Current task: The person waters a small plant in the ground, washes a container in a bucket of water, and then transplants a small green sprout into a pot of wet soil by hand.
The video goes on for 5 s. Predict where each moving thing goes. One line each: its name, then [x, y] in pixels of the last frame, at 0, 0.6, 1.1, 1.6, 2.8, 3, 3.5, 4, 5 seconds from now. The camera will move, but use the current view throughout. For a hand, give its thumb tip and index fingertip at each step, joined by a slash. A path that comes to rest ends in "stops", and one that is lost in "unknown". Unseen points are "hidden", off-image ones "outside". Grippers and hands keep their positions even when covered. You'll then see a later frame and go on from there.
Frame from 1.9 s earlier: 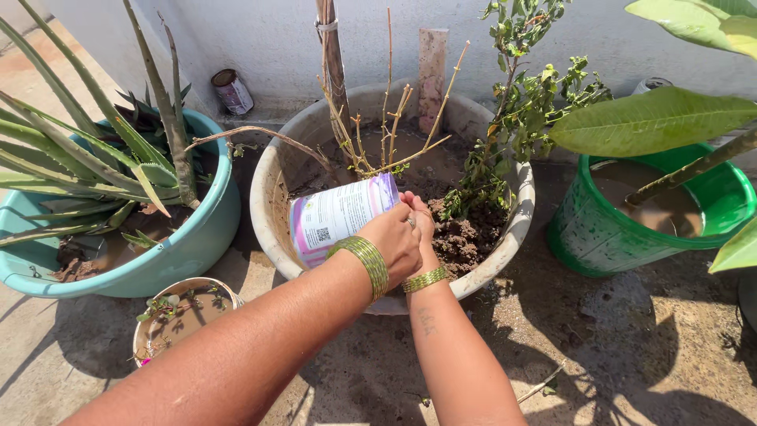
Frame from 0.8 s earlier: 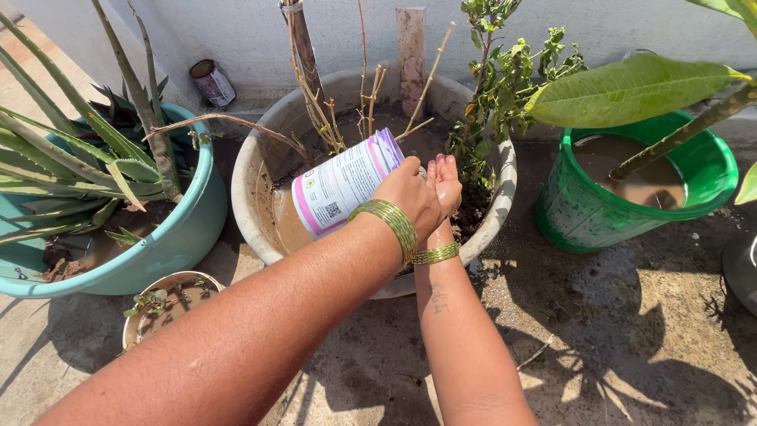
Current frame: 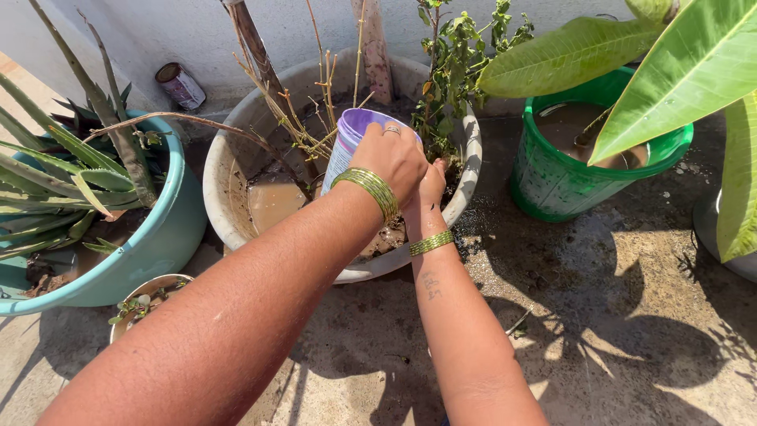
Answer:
small purple and white plastic tub: [358, 150] [317, 205] [283, 186] [236, 193] [30, 321] outside outside outside outside
left hand: [407, 169]/[398, 164] [392, 242]/[404, 213] [341, 200]/[331, 193] [327, 247]/[323, 220] [121, 356]/[110, 340] [73, 373]/[57, 360] outside outside outside
right hand: [433, 148]/[407, 139] [379, 175]/[376, 178] [368, 176]/[369, 173] [334, 192]/[330, 196] [165, 303]/[145, 244] [101, 361]/[37, 307] outside outside outside

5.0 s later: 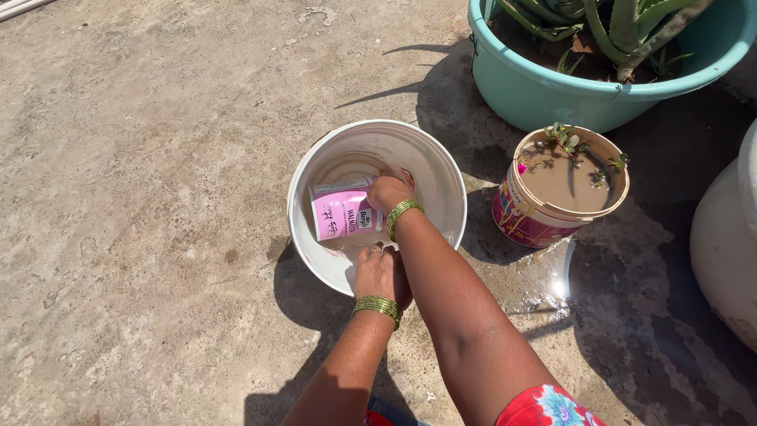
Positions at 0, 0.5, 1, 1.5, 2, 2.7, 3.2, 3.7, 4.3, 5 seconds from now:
small purple and white plastic tub: [345, 212] [358, 229] [395, 195] [388, 184] [391, 135] [473, 173] [472, 222] [477, 208] stops
large white bucket: [376, 207] [383, 215] [406, 213] [381, 205] [376, 153] [328, 172] stops
left hand: [406, 270]/[399, 266] [409, 272]/[409, 270] [398, 254]/[390, 261] [384, 230]/[363, 215] [398, 207]/[393, 205] [439, 227]/[431, 229] [430, 204]/[439, 202] [416, 192]/[435, 199] [483, 187]/[485, 200] [465, 227]/[465, 217]
right hand: [372, 196]/[378, 196] [383, 206]/[386, 225] [388, 191]/[394, 178] [380, 176]/[385, 160] [387, 136]/[401, 119] [462, 165]/[480, 145] [455, 227]/[474, 220] [462, 198]/[451, 196] [456, 238]/[435, 243] [479, 175]/[479, 177]

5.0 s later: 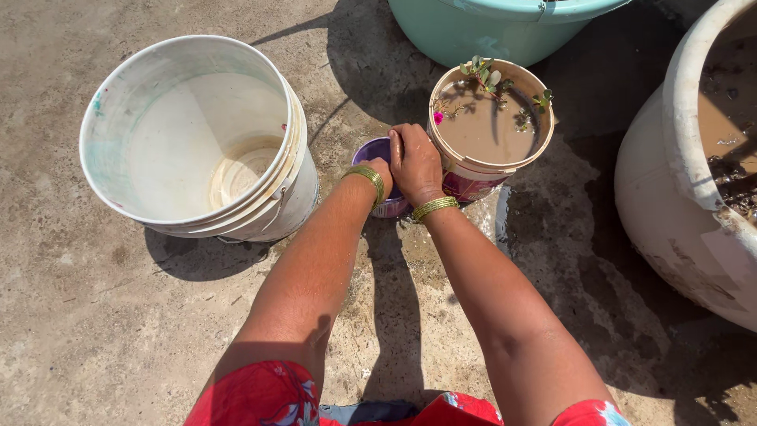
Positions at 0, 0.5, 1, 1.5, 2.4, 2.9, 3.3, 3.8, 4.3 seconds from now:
left hand: [392, 190]/[393, 178] [406, 154]/[400, 163] [566, 390]/[574, 328] [444, 218]/[455, 160] [386, 233]/[374, 204] [353, 178]/[362, 182] [339, 128]/[390, 123] [374, 145]/[381, 140] [381, 141]/[389, 149]
right hand: [393, 132]/[394, 134] [420, 180]/[424, 175] [422, 210]/[428, 209] [422, 200]/[433, 202] [383, 194]/[379, 196] [372, 164]/[365, 163] [305, 188]/[348, 137] [352, 218]/[357, 167] [360, 224]/[362, 170]

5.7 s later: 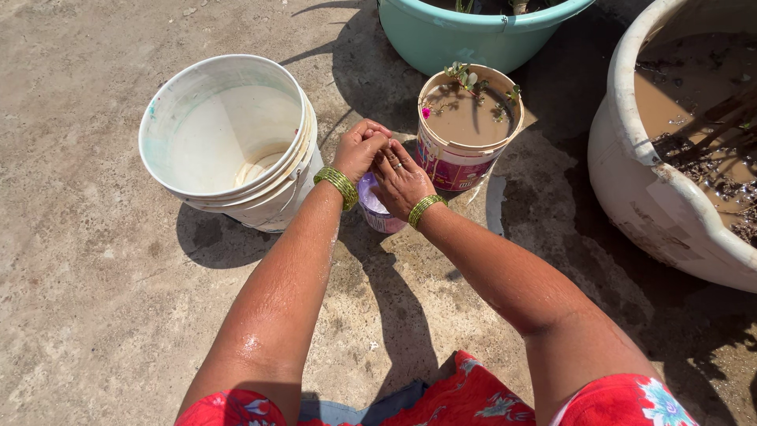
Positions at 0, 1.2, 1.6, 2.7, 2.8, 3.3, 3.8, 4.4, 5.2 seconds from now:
left hand: [386, 137]/[388, 134] [382, 217]/[378, 214] [384, 221]/[381, 220] [347, 127]/[392, 125] [342, 127]/[388, 121] [382, 136]/[411, 135] [439, 253]/[415, 235] [379, 215]/[380, 193] [409, 118]/[425, 48]
right hand: [370, 189]/[372, 151] [402, 221]/[393, 206] [393, 218]/[391, 207] [317, 170]/[348, 141] [333, 139]/[364, 118] [396, 139]/[398, 148] [426, 232]/[426, 217] [403, 207]/[400, 201] [434, 112]/[432, 50]

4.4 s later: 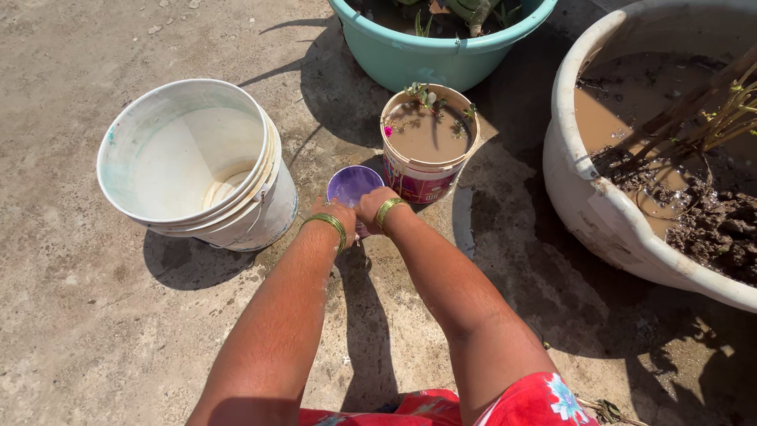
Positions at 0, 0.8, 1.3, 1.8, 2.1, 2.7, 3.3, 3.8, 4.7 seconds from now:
left hand: [346, 231]/[347, 210] [367, 140]/[377, 74] [294, 99]/[295, 13] [322, 88]/[319, 11] [373, 77]/[375, 17] [418, 65]/[412, 58] stops
right hand: [371, 222]/[368, 216] [390, 133]/[384, 75] [315, 81]/[305, 6] [362, 61]/outside [395, 34]/[415, 11] [486, 14]/[498, 8] [488, 65]/[503, 66] [493, 66]/[499, 68] [497, 49]/[509, 53]

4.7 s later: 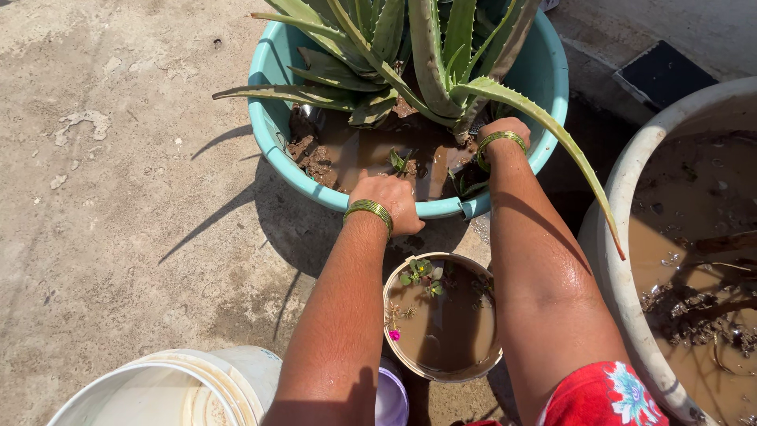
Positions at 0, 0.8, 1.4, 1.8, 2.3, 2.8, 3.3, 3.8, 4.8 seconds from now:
small green aloe sprout with roots: hidden hidden [498, 111] [539, 152] [377, 235] [274, 306] [287, 312] [416, 302] [429, 253]
left hand: [414, 225]/[397, 212] [417, 228]/[394, 215] [417, 223]/[400, 209] [407, 222]/[392, 197] [352, 271]/[339, 226] [250, 350]/[249, 319] [276, 346]/[275, 331] [420, 311]/[419, 286] [442, 274]/[440, 259]
right hand: [485, 139]/[499, 138] [494, 119]/[501, 114] [504, 131]/[515, 115] [531, 163]/[528, 166] [382, 257]/[378, 253] [289, 344]/[270, 319] [324, 345]/[301, 315] [437, 321]/[425, 295] [456, 324]/[444, 307]

